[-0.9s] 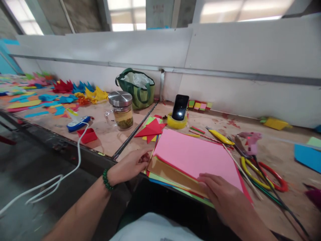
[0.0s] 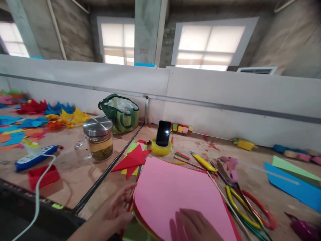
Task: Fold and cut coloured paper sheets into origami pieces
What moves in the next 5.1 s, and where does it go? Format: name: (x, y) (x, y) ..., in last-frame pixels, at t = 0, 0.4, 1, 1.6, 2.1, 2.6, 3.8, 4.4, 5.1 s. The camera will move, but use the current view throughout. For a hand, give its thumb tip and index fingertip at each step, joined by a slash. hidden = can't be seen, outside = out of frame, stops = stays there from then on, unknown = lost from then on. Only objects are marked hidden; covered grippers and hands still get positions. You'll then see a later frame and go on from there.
stack of coloured paper sheets: (181, 201) (184, 206) (186, 205) (185, 205) (185, 203) (184, 203) (185, 206) stops
left hand: (132, 213)/(138, 187) (129, 216)/(133, 194) (122, 222)/(128, 227) (122, 218)/(133, 220) (139, 211)/(127, 227) (144, 220)/(148, 196) (133, 206)/(142, 206) outside/(144, 223) (123, 219)/(140, 196)

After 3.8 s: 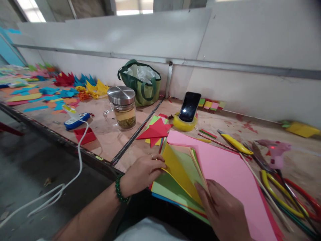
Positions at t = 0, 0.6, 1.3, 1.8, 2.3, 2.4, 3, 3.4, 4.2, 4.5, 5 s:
left hand: (161, 170)/(168, 171) (175, 201)/(171, 184) (152, 178)/(167, 163) (163, 159)/(164, 164) (160, 196)/(166, 181) (160, 189)/(164, 186) (159, 184)/(163, 189) (155, 184)/(160, 193) (175, 164)/(183, 162) (164, 199)/(171, 164) (162, 166)/(165, 171)
right hand: (200, 186)/(199, 188) (200, 187)/(198, 187) (198, 187)/(200, 191) (194, 192)/(191, 182) (202, 187)/(202, 192) (201, 187)/(202, 192) (202, 187)/(203, 194) (203, 186)/(203, 194) (193, 193)/(193, 183) (198, 188)/(196, 188) (199, 187)/(202, 193)

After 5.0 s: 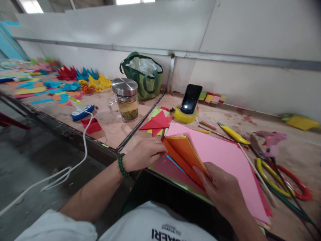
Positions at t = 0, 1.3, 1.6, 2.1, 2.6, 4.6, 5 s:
stack of coloured paper sheets: (209, 166) (210, 167) (210, 167) (210, 169) (210, 169) (203, 173) (203, 173)
pink paper sheet: hidden (180, 159) (185, 157) (190, 153) (190, 156) outside (247, 166)
left hand: (164, 152)/(167, 156) (168, 166)/(170, 172) (175, 162)/(172, 164) (179, 150)/(175, 155) unknown
right hand: (197, 169)/(200, 175) (202, 167)/(206, 177) (206, 166)/(208, 174) (216, 164)/(220, 176) (215, 165)/(219, 177) unknown

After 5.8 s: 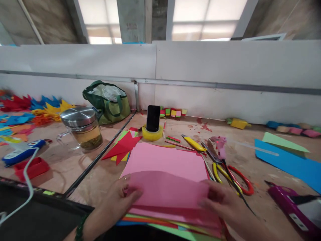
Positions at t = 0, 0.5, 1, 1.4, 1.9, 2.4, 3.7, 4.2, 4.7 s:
pink paper sheet: (167, 177) (156, 171) (161, 157) (168, 154) (167, 156) (169, 161) (168, 162) stops
left hand: (144, 189)/(144, 193) (134, 175)/(127, 184) unknown
right hand: (197, 198)/(193, 194) (173, 161)/(174, 155) (180, 155)/(178, 153) (190, 147)/(189, 141) (187, 151)/(184, 152) (188, 152)/(187, 151) (194, 149)/(196, 159) (193, 150)/(194, 156) (193, 150)/(193, 155)

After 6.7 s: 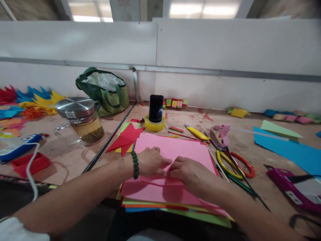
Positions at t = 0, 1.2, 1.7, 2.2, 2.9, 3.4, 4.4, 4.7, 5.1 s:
pink paper sheet: (171, 159) (172, 170) (171, 165) (171, 164) (173, 166) (172, 168) (175, 168) (172, 167) (175, 168)
left hand: (167, 176)/(173, 163) (172, 207)/(178, 182) (153, 222)/(150, 180) (154, 220)/(150, 185) (175, 229)/(164, 183) (158, 216)/(151, 187) (149, 202)/(151, 188) (147, 198)/(150, 189) (173, 197)/(177, 187)

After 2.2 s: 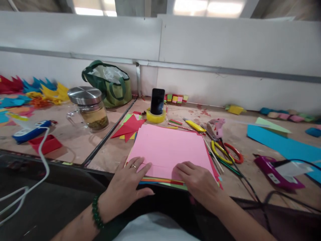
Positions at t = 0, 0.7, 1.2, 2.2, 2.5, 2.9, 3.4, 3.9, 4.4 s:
pink paper sheet: (170, 149) (172, 149) (171, 151) (173, 151) (171, 152) (173, 151) (171, 151) (171, 153) (172, 157)
slim green-handled cutting tool: (230, 168) (230, 168) (230, 168) (230, 168) (230, 168) (230, 168) (233, 169) (236, 169) (250, 160)
left hand: (154, 191)/(151, 165) (172, 195)/(163, 163) (158, 187)/(152, 166) (150, 178)/(152, 168) (148, 175)/(151, 168) (171, 173)/(174, 166) (173, 153)/(171, 143) (173, 150)/(169, 138) (173, 143)/(175, 134)
right hand: (180, 175)/(175, 174) (176, 173)/(169, 169) (205, 176)/(194, 176) (208, 180)/(194, 176) (230, 179)/(218, 177) (227, 164)/(227, 166) (238, 170)/(235, 171) (239, 172)/(237, 173) (253, 173)/(253, 172)

